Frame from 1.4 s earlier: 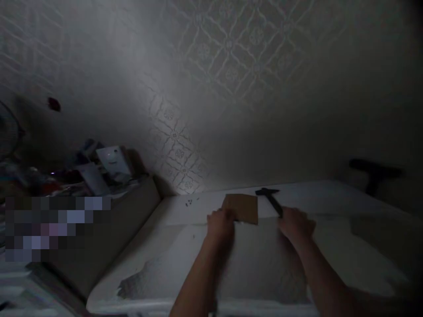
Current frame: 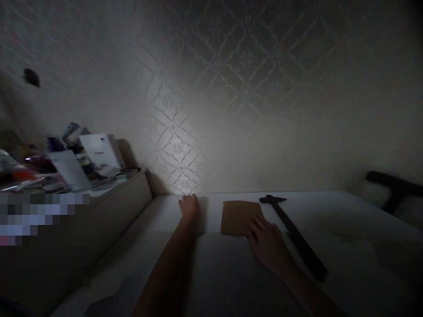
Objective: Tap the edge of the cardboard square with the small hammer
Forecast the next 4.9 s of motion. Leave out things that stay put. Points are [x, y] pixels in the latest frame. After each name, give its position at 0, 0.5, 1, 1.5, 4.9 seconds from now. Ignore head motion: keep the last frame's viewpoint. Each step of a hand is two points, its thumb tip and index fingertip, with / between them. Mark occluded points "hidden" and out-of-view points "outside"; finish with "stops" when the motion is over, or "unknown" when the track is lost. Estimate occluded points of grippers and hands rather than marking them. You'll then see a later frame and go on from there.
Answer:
small hammer: [290, 227] [290, 227] [290, 227] [290, 227] [243, 216]
left hand: [194, 202]/[196, 202] [225, 204]/[227, 203] [229, 211]/[231, 210] [231, 211]/[231, 212] unknown
right hand: [251, 231]/[246, 221] [249, 230]/[245, 220] [249, 230]/[245, 221] [249, 230]/[246, 221] [248, 235]/[241, 213]

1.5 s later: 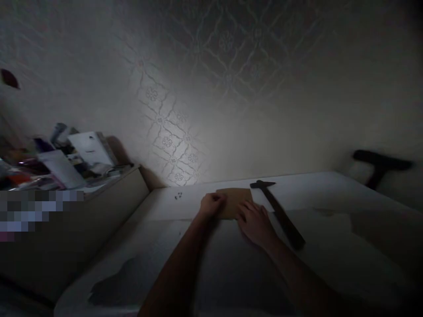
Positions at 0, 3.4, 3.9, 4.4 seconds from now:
small hammer: [277, 208] [232, 201] [232, 201] hidden
brown cardboard square: [234, 203] hidden [226, 195] hidden
right hand: [239, 214]/[237, 206] [237, 218]/[231, 199] [237, 218]/[231, 200] unknown

